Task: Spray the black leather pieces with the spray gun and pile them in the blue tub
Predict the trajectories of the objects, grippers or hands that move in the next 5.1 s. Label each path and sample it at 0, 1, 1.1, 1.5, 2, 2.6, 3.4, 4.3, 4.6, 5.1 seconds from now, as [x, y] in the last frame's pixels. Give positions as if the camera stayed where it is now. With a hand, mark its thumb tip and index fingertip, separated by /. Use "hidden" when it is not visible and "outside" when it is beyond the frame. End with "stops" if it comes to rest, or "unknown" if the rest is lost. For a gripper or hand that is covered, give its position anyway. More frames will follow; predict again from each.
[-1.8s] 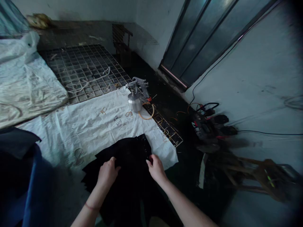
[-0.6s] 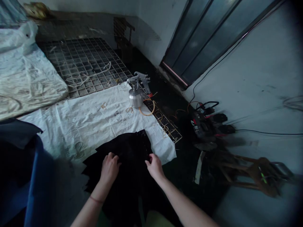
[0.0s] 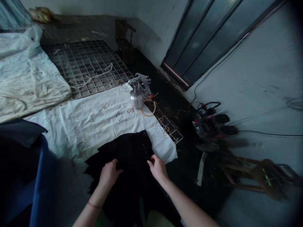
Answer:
fanned stack of black leather pieces: [132, 165] [130, 162] [130, 162] [130, 162] [130, 162] [130, 162] [130, 161] [130, 163] [110, 165] [104, 128]
left hand: [118, 169]/[116, 161] [116, 160]/[116, 156] [116, 160]/[116, 157] [116, 161]/[119, 160] [118, 157]/[122, 159] [119, 160]/[122, 159] [118, 162]/[116, 153] [117, 165]/[118, 154] [90, 164]/[89, 147] [91, 121]/[90, 112]
right hand: [150, 161]/[151, 161] [146, 156]/[148, 156] [147, 157]/[149, 157] [146, 156]/[146, 152] [146, 156]/[145, 154] [146, 156]/[145, 154] [147, 156]/[146, 151] [149, 162]/[147, 160] [134, 155]/[136, 152] [119, 119]/[119, 117]

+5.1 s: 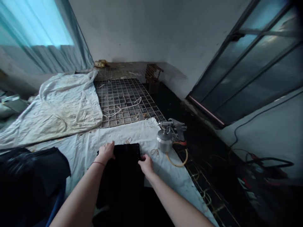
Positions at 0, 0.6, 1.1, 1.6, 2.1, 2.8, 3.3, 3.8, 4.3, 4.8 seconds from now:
fanned stack of black leather pieces: [122, 172] [117, 171] [119, 171] [117, 169] [118, 169] [115, 170] stops
left hand: [111, 158]/[113, 146] [134, 170]/[134, 158] [123, 154]/[120, 145] [124, 154]/[119, 144] [123, 154]/[118, 144] [133, 170]/[134, 161] [135, 172]/[135, 161] [134, 174]/[134, 163] [135, 176]/[134, 164] [120, 161]/[124, 153]
right hand: [140, 162]/[140, 160] [138, 157]/[137, 151] [132, 155]/[129, 141] [131, 156]/[133, 145] [137, 153]/[136, 143] [137, 152]/[135, 150] [142, 158]/[138, 158] [133, 158]/[134, 158] [137, 161]/[133, 157] [137, 163]/[135, 160]

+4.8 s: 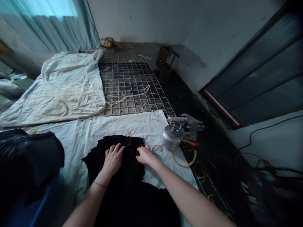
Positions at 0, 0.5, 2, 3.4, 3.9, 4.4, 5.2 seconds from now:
metal spray gun: [177, 132] [177, 132] [159, 158] [154, 146] [152, 146] [157, 157] [161, 164]
left hand: [120, 153]/[125, 146] [131, 163]/[132, 153] [138, 170]/[136, 159] stops
right hand: [138, 157]/[136, 153] [172, 145]/[184, 138] [152, 160]/[154, 159] [151, 150]/[151, 150] [148, 147]/[148, 147] [153, 158]/[153, 158] [158, 169]/[158, 168]

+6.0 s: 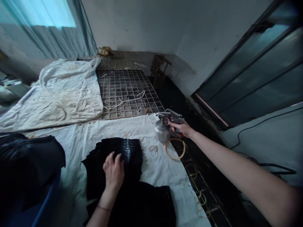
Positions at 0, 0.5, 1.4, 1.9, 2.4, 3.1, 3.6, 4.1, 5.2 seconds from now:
fanned stack of black leather pieces: [113, 165] [114, 165] [115, 165] [116, 166] [115, 210] [127, 201] outside outside [53, 184]
left hand: [120, 160]/[119, 154] [109, 153]/[104, 137] [108, 153]/[106, 140] unknown
right hand: [168, 123]/[167, 123] [174, 128]/[173, 124] [141, 159]/[145, 153] [134, 159]/[135, 152] unknown

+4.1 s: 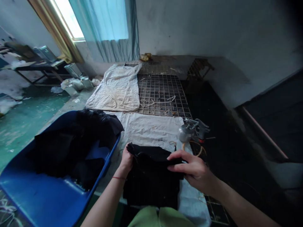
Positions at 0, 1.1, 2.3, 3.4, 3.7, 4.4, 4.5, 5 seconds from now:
fanned stack of black leather pieces: [152, 163] [116, 140] [110, 132] stops
stack of black leather pieces: [151, 194] [151, 194] [148, 179] [149, 182] stops
right hand: [178, 165]/[166, 169] [122, 127]/[124, 125] [166, 175]/[168, 173] [171, 182]/[172, 179] [172, 181]/[172, 180] [170, 187]/[172, 184] [169, 187]/[172, 183] [168, 187]/[169, 185]

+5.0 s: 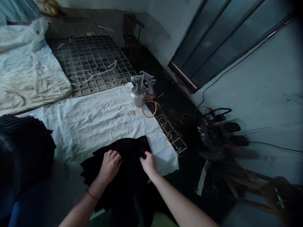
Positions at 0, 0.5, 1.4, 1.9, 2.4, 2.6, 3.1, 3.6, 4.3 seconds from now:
left hand: [121, 160]/[120, 161] [122, 157]/[123, 153] [122, 158]/[121, 157] [124, 162]/[123, 156] [126, 160]/[125, 156] [126, 159]/[125, 157] [123, 164]/[123, 162] [123, 161]/[121, 152] [125, 162]/[124, 151]
right hand: [141, 158]/[141, 155] [145, 155]/[146, 150] [145, 154]/[145, 153] [147, 159]/[148, 158] [150, 157]/[150, 156] [150, 157]/[149, 155] [149, 161]/[148, 158] [147, 161]/[145, 158] [148, 165]/[148, 159]

